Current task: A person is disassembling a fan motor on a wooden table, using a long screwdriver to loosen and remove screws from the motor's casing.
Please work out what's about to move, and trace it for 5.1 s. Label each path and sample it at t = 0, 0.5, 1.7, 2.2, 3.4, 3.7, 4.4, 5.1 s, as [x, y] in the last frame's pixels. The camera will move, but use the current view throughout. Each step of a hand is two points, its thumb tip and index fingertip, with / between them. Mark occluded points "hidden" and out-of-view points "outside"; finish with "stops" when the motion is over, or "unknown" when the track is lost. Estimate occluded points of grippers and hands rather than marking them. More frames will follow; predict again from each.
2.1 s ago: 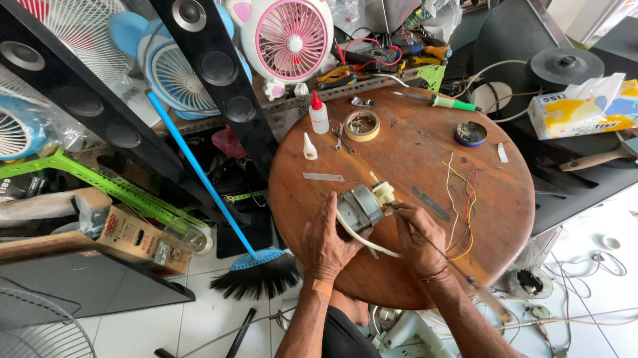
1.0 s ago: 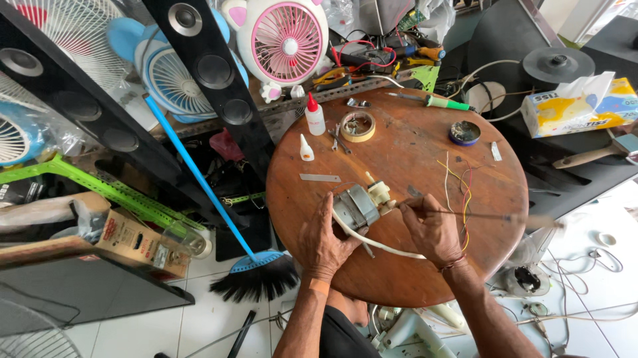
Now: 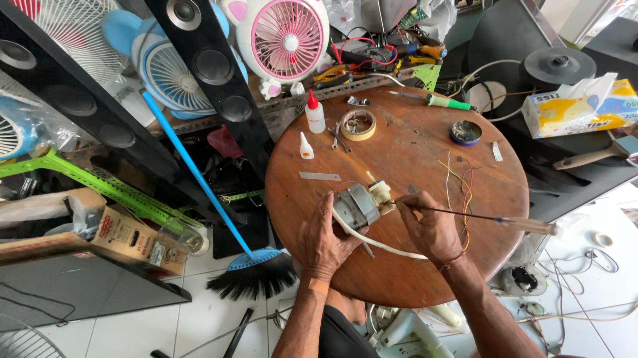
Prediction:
long screwdriver with clear handle: [476, 216] [464, 220] [433, 275] [422, 278] [419, 283] [419, 282] [408, 283] hidden
right hand: [398, 205]/[400, 202] [398, 213]/[401, 209] [387, 218]/[390, 222] [383, 216]/[386, 222] [385, 220]/[386, 224] [384, 220]/[387, 223] [381, 220]/[385, 227] [428, 173]/[412, 170]

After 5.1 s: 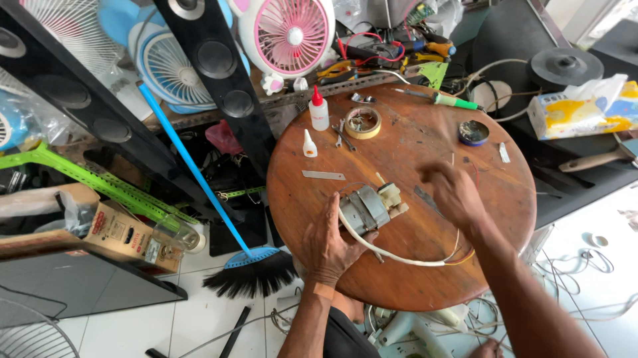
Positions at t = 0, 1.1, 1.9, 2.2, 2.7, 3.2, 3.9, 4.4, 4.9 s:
grey fan motor with cream gearbox and wires: [367, 209] [371, 213] [371, 213] [371, 214] [377, 205] [383, 210] [367, 215] stops
long screwdriver with clear handle: hidden [354, 147] [350, 159] [349, 162] hidden hidden [353, 245] [424, 206] [458, 200]
left hand: [382, 236]/[338, 192] [380, 239]/[344, 196] [383, 238]/[345, 196] [382, 239]/[345, 197] [361, 244]/[346, 198] [389, 174]/[386, 182] [358, 175]/[346, 189] [358, 193]/[344, 181] [361, 178]/[358, 172]
right hand: [436, 174]/[419, 171] [371, 182]/[374, 185] [378, 180]/[383, 190] [375, 179]/[384, 187] [448, 219]/[445, 224] [378, 252]/[398, 223] [383, 254]/[394, 224] [436, 236]/[445, 221] [417, 301]/[417, 292]

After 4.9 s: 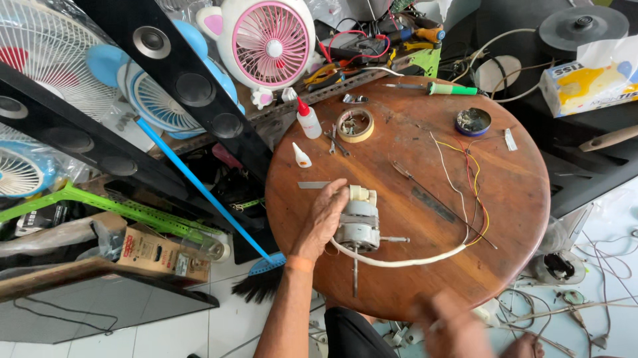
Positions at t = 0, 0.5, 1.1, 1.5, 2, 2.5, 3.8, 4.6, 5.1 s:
grey fan motor with cream gearbox and wires: [358, 223] [372, 264] [374, 270] [376, 270] [377, 270] [379, 274] [382, 268] stops
long screwdriver with clear handle: [444, 205] [444, 205] [444, 205] [444, 205] [444, 205] [444, 205] [518, 251] [517, 255] [513, 266]
left hand: [345, 189]/[348, 180] [344, 249]/[335, 241] [346, 258]/[337, 251] [347, 258]/[339, 252] [349, 259]/[339, 249] [357, 259]/[339, 245] [395, 263]/[362, 215] stops
right hand: [418, 308]/[417, 299] [408, 340]/[415, 327] [412, 338]/[414, 341] [417, 330]/[409, 351] [418, 328]/[412, 349] [435, 324]/[430, 321] [447, 248]/[455, 247] [443, 247]/[449, 247] [439, 251]/[445, 249]

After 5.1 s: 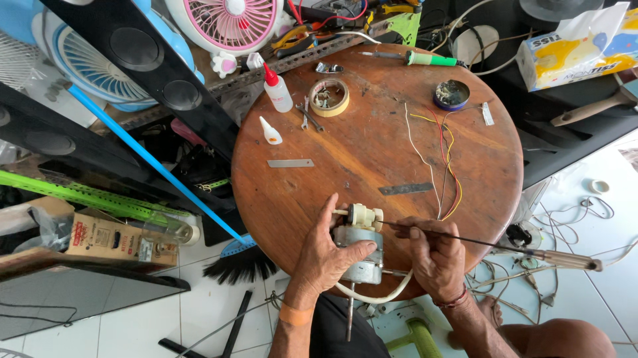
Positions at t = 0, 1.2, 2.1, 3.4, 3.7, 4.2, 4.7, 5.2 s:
long screwdriver with clear handle: [489, 245] [484, 256] [369, 300] [408, 296] [398, 296] [377, 312] [399, 310] [564, 316]
left hand: [371, 246]/[334, 195] [371, 245]/[334, 196] [356, 241]/[306, 220] [358, 241]/[320, 217] [357, 242]/[321, 216] [357, 241]/[321, 216] [356, 241]/[323, 216] [358, 239]/[325, 211]
right hand: [415, 231]/[421, 229] [410, 235]/[417, 232] [381, 319]/[391, 317] [396, 313]/[383, 332] [390, 318]/[385, 335] [383, 326]/[390, 329] [394, 321]/[379, 329] [468, 347]/[460, 294]

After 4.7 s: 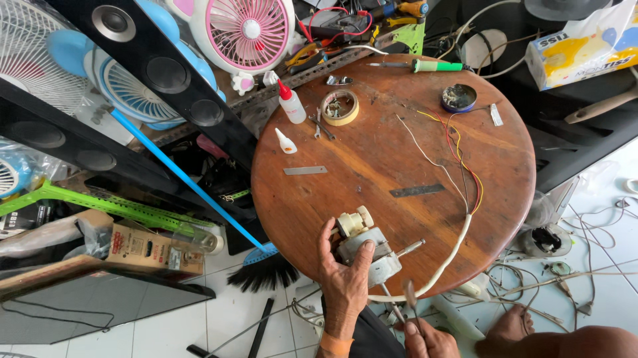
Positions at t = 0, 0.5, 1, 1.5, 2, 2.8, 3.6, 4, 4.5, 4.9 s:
long screwdriver with clear handle: [415, 311] [585, 316] [491, 220] [474, 217] [488, 226] [492, 231] [481, 227] [483, 232] [484, 231] [492, 233]
right hand: [410, 323]/[395, 331] [487, 350]/[476, 295] [425, 212]/[411, 218] [414, 214]/[403, 220] [420, 216]/[410, 220] [420, 218]/[413, 223] [415, 217]/[409, 221] [418, 218]/[412, 221] [419, 217]/[411, 222] [426, 217]/[413, 221]

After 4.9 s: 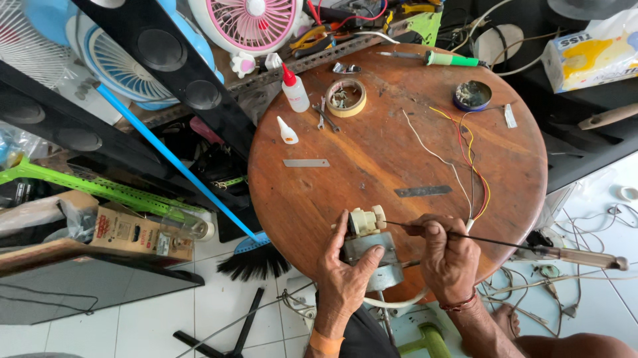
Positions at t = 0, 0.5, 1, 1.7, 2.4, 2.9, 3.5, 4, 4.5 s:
long screwdriver with clear handle: [504, 244] [499, 228] [498, 226] [490, 225] [496, 256] [514, 274] [482, 275] [478, 286] [477, 282]
left hand: [378, 247]/[346, 211] [378, 249]/[346, 211] [378, 249]/[345, 212] [379, 250]/[346, 211] [363, 246]/[372, 237] [355, 241]/[365, 242] [364, 246]/[364, 241] stops
right hand: [435, 222]/[420, 225] [428, 213]/[419, 220] [427, 213]/[420, 220] [419, 215]/[412, 219] [419, 243]/[410, 247] [414, 234]/[412, 229] [397, 232]/[397, 224] [405, 232]/[403, 230] [394, 232]/[396, 230]

